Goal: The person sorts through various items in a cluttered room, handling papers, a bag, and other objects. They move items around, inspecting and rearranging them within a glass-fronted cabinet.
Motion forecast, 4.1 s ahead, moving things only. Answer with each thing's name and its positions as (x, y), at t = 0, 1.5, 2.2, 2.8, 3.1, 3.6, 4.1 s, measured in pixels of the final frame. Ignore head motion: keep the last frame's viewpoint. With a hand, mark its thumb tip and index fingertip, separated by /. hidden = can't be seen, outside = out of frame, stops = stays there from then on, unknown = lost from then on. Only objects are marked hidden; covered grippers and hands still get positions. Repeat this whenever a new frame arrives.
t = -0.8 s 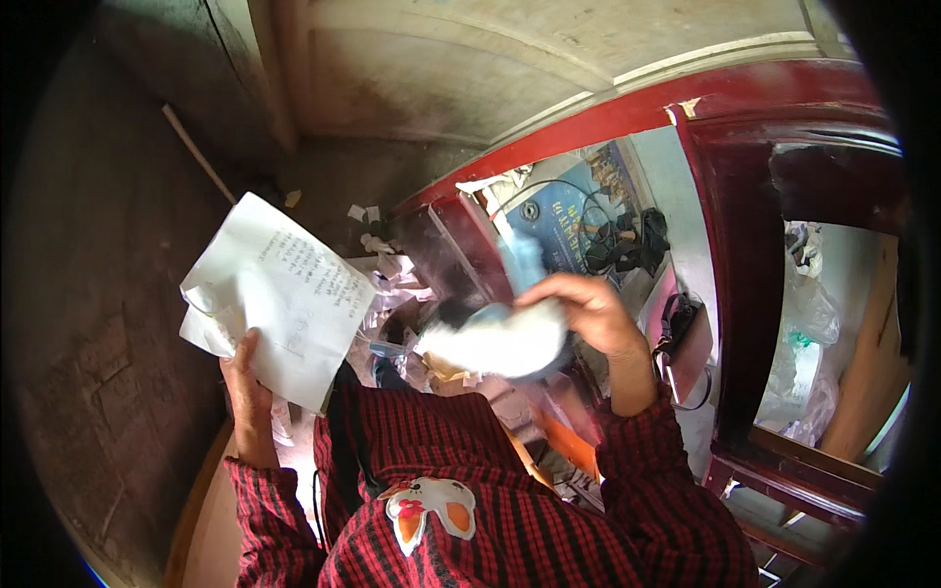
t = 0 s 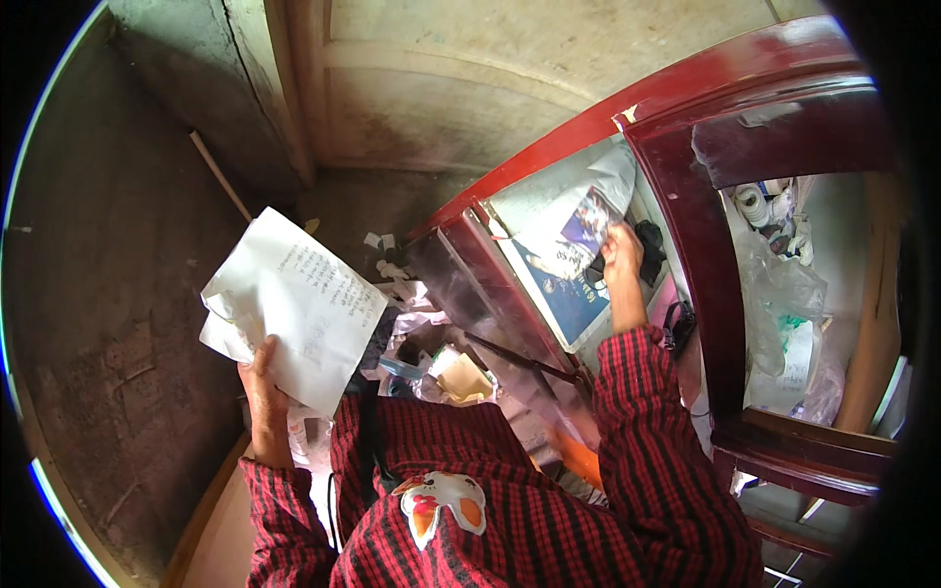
handwritten white papers with crumpled tissue: (294, 309) (294, 307) (298, 305) (302, 308) (311, 318) (325, 304) (310, 308)
short wooden stick: hidden hidden hidden (664, 254) (658, 249) (675, 282) (645, 256)
dark gray cloth: (650, 250) (650, 250) (650, 250) (650, 250) (647, 241) (630, 289) (393, 353)
black strap with looped cord: (594, 273) (604, 279) (582, 257) (580, 268) (580, 268) (580, 268) (589, 271)
left hand: (272, 344)/(258, 321) (268, 339)/(259, 320) (274, 338)/(264, 317) (274, 338)/(267, 316) (285, 346)/(277, 324) (297, 336)/(288, 314) (283, 338)/(275, 316)
right hand: (611, 226)/(613, 222) (610, 264)/(614, 249) (603, 253)/(602, 250) (660, 263)/(660, 260) (643, 253)/(649, 261) (666, 284)/(665, 275) (623, 260)/(632, 254)

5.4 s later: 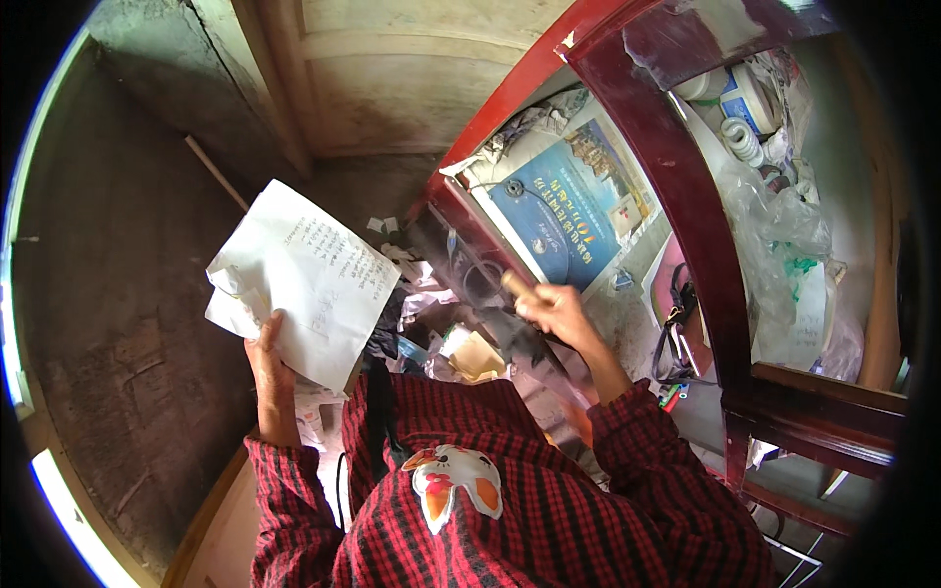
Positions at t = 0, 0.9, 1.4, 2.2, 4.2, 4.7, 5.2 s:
handwritten white papers with crumpled tissue: (303, 282) (295, 292) (289, 297) (294, 288) (227, 265) (321, 274) (373, 282)
newspaper with blue advertisement: (568, 203) (568, 203) (568, 203) (568, 203) (471, 289) hidden hidden
short wooden stick: (525, 293) (471, 201) (517, 253) (576, 298) (414, 363) (651, 270) (456, 296)
black strap with looped cord: (493, 301) (396, 241) hidden hidden hidden hidden hidden
small blue and silver piece: (622, 279) (622, 279) (622, 279) (622, 279) (622, 279) (642, 286) (608, 303)
left hand: (277, 318)/(267, 298) (273, 324)/(260, 307) (268, 329)/(256, 315) (272, 322)/(260, 303) (217, 310)/(202, 295) (293, 308)/(283, 290) (353, 304)/(352, 288)
right hand: (520, 307)/(527, 309) (478, 214)/(488, 211) (508, 283)/(512, 285) (551, 301)/(539, 303) (416, 376)/(431, 367) (628, 274)/(640, 276) (449, 310)/(448, 307)

